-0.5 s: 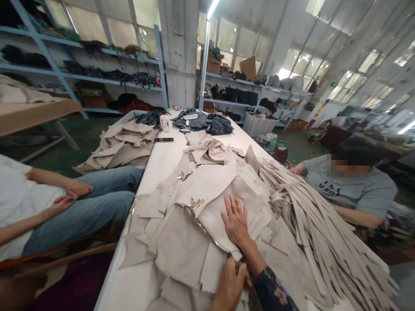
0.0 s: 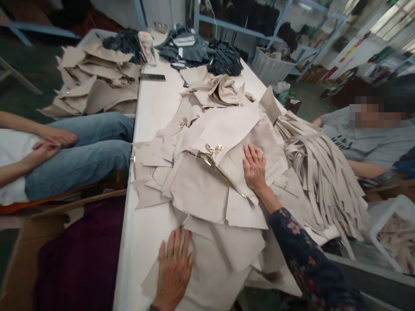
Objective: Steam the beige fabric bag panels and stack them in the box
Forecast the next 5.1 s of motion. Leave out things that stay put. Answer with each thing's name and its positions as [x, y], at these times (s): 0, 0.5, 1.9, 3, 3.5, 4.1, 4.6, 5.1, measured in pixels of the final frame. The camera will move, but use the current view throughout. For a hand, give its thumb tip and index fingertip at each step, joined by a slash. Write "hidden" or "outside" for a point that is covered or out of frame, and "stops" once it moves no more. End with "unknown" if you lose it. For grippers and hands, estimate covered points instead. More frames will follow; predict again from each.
beige zippered bag panel: [204, 272] [204, 272] [204, 272] [204, 272] [204, 272] [204, 293] [209, 296] [212, 302]
bunch of beige panels with gold zippers: [227, 164] [221, 160] [243, 181] stops
right hand: [246, 161]/[245, 147] [247, 160]/[246, 149] outside unknown

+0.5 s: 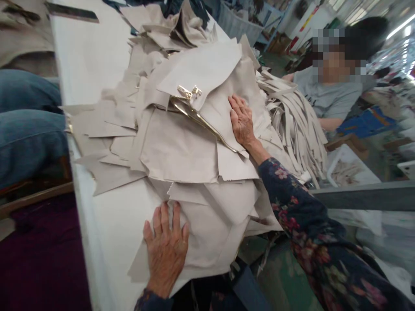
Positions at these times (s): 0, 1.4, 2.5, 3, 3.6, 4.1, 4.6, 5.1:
black handheld steamer nozzle with hose: hidden [330, 286] hidden hidden outside [282, 304] outside [320, 303]
beige zippered bag panel: [195, 233] [195, 233] [195, 233] [195, 233] [206, 250] [211, 252] [215, 255] [190, 258]
bunch of beige panels with gold zippers: [201, 112] [233, 130] stops
right hand: [233, 110]/[229, 98] [308, 300]/[301, 297] unknown

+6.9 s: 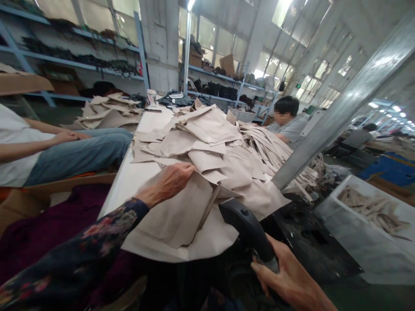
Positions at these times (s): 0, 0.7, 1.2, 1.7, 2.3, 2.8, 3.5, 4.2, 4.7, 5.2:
black handheld steamer nozzle with hose: [250, 230] [222, 277] [208, 251] [212, 224] [228, 213] [251, 231] [209, 214] [205, 206] [178, 204] [182, 199]
beige zippered bag panel: [174, 207] outside outside outside [166, 296] [147, 239] [134, 200] [134, 205] [130, 206] [130, 206]
left hand: [190, 174]/[193, 176] [178, 249]/[184, 230] [180, 262]/[184, 245] [182, 258]/[186, 240] [156, 235]/[160, 219] unknown
right hand: [254, 263]/[256, 260] outside [221, 302]/[217, 287] [218, 264]/[219, 257] [231, 249]/[234, 245] [253, 264]/[254, 263] [215, 236]/[215, 231] [208, 229]/[207, 225] [184, 220]/[186, 215] [186, 219]/[188, 214]

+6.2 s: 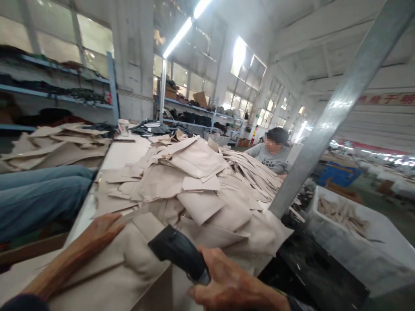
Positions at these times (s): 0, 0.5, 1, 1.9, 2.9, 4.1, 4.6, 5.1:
black handheld steamer nozzle with hose: [180, 251] [168, 288] [183, 272] [231, 249] [215, 294] [223, 271] [243, 261] [256, 257]
beige zippered bag panel: outside outside outside hidden [119, 280] [129, 274] outside outside
beige zippered bag panel: hidden hidden hidden hidden hidden hidden [202, 239] [212, 240]
right hand: [199, 292]/[199, 277] outside outside/[195, 309] [246, 291]/[248, 289] outside outside/[235, 306] [254, 299]/[251, 289] [267, 298]/[268, 294]

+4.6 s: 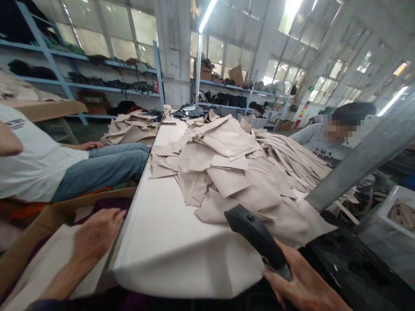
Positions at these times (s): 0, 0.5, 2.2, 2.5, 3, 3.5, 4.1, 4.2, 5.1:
black handheld steamer nozzle with hose: [258, 237] [273, 237] [277, 263] [216, 280] [177, 256] [183, 267] [262, 233] [267, 242] [237, 230]
beige zippered bag panel: [129, 239] [66, 264] stops
beige zippered bag panel: [220, 209] [230, 212] [196, 265] [197, 271] [191, 275] [189, 277] [180, 272] [181, 270] [184, 264]
right hand: [264, 270]/[262, 262] [279, 275]/[280, 272] outside outside [188, 298]/[189, 289] [196, 304]/[196, 295] [268, 270]/[273, 274] [274, 278]/[279, 283] [242, 252]/[246, 252]

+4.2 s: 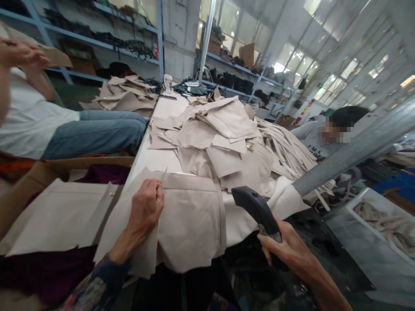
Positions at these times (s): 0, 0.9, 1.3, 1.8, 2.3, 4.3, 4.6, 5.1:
black handheld steamer nozzle with hose: [257, 209] [232, 200] [242, 198] [182, 197] [198, 186] [261, 195] [243, 213] [203, 208]
beige zippered bag panel: [182, 223] [183, 222] [183, 221] [174, 228] [173, 227] [122, 124] [150, 196] [143, 197]
left hand: [160, 189]/[163, 190] [162, 188]/[166, 188] [161, 187]/[167, 186] [160, 185]/[164, 185] [146, 194]/[131, 193] [177, 156]/[192, 144] [183, 219]/[184, 211] [172, 221]/[175, 210]
right hand: [259, 235]/[262, 238] [234, 217]/[237, 217] [241, 220]/[245, 221] [191, 219]/[190, 214] [200, 210]/[204, 207] [259, 227]/[265, 232] [248, 244]/[248, 241] [211, 230]/[213, 225]

